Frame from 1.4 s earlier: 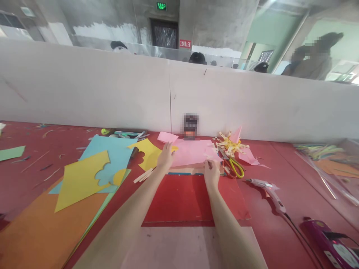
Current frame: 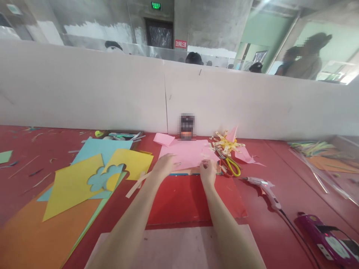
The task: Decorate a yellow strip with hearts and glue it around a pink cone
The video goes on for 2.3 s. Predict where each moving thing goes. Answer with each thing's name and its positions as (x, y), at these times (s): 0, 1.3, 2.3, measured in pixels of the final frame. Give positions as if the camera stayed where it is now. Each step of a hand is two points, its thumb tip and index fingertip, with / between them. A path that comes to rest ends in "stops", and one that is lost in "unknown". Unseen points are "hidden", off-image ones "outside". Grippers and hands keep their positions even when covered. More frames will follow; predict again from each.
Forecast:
left hand: (178, 164)/(178, 156) (169, 154)/(178, 151) (180, 174)/(195, 175)
right hand: (203, 164)/(202, 162) (204, 161)/(205, 155) unknown

